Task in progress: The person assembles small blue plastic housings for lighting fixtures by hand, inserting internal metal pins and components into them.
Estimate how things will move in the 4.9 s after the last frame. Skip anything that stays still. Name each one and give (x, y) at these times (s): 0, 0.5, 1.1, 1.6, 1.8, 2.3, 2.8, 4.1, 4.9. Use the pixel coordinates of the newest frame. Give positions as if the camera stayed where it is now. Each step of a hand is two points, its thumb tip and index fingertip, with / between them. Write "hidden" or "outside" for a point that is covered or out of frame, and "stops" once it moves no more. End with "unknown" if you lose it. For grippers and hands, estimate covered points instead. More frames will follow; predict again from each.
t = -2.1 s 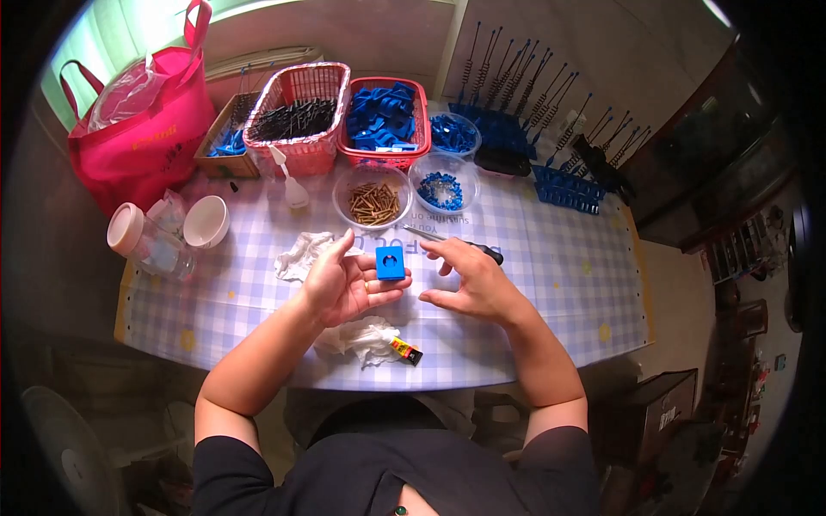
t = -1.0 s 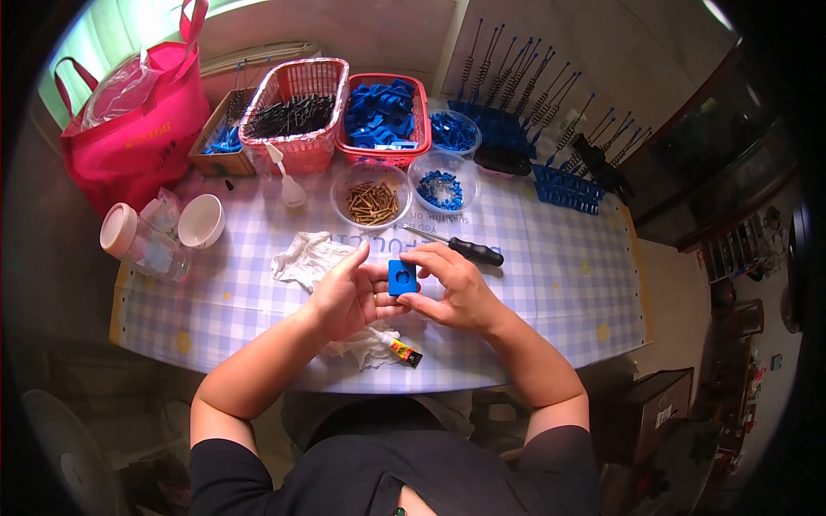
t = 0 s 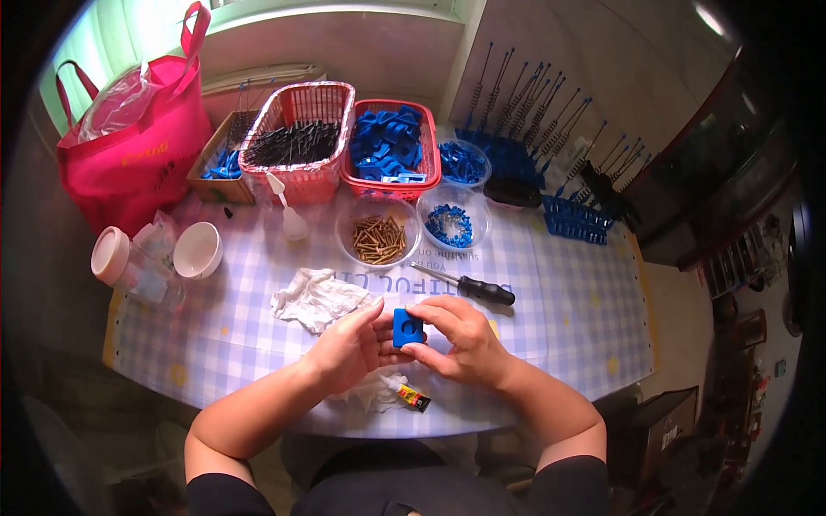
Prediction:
blue plastic housing with round hole: (408, 328) (403, 309) (389, 289) (387, 298) (388, 300) (387, 303) stops
left hand: (376, 297)/(416, 318) (374, 280)/(412, 296) (352, 261)/(400, 276) (354, 272)/(398, 284) (356, 275)/(399, 287) (360, 280)/(396, 291) (376, 302)/(399, 297) unknown
right hand: (411, 350)/(411, 311) (406, 332)/(407, 292) (392, 313)/(390, 272) (392, 321)/(390, 280) (390, 324)/(390, 283) (389, 328)/(389, 288) stops

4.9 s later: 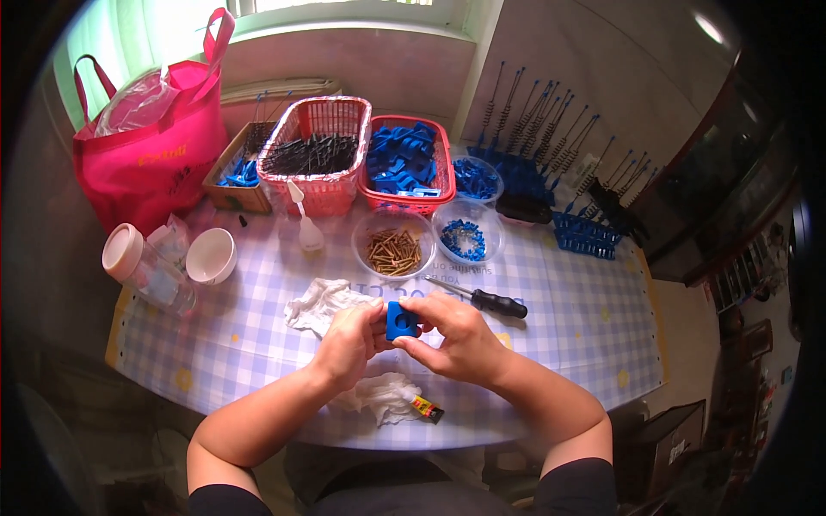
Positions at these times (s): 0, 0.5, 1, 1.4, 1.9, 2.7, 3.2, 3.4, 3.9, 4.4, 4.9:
blue plastic housing with round hole: (401, 320) (398, 322) (400, 323) (399, 324) (399, 324) (399, 323) (398, 323) (397, 322) (398, 316) (397, 314) (388, 308)
left hand: (376, 299)/(411, 308) (373, 303)/(406, 311) (371, 304)/(403, 312) (372, 305)/(404, 313) (372, 305)/(404, 313) (372, 303)/(404, 313) (371, 304)/(404, 313) (369, 303)/(403, 311) (366, 290)/(408, 305) (363, 285)/(405, 306) (361, 278)/(405, 299)
right hand: (403, 341)/(404, 305) (402, 343)/(402, 306) (401, 344)/(403, 308) (401, 345)/(403, 310) (401, 343)/(404, 311) (401, 345)/(403, 310) (401, 345)/(402, 309) (401, 345)/(402, 309) (403, 335)/(404, 290) (397, 450)/(363, 393) outside/(255, 515)

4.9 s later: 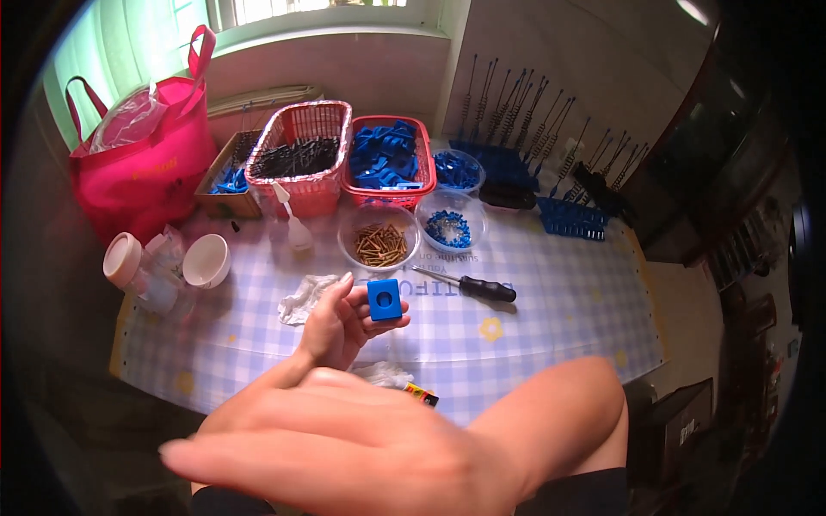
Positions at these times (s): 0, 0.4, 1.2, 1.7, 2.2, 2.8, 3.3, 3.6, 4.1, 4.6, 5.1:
blue plastic housing with round hole: (383, 299) (379, 296) (383, 294) (395, 307) (400, 310) (404, 314) (406, 317) (405, 318) (406, 323) stops
left hand: (356, 271)/(400, 290) (344, 269)/(389, 285) (357, 268)/(401, 285) (355, 278)/(405, 295) (364, 281)/(410, 300) (370, 286)/(414, 302) (374, 292)/(414, 306) (373, 291)/(416, 306) (369, 297)/(413, 309) (370, 302)/(410, 313) (373, 303)/(413, 314)
right hand: (300, 506)/(239, 455) (196, 480)/(138, 411) (313, 513)/(244, 455) (411, 322)/(416, 281) (405, 333)/(401, 286) (411, 335)/(404, 296) (411, 337)/(406, 303) (411, 338)/(407, 304) (411, 344)/(408, 306) stops

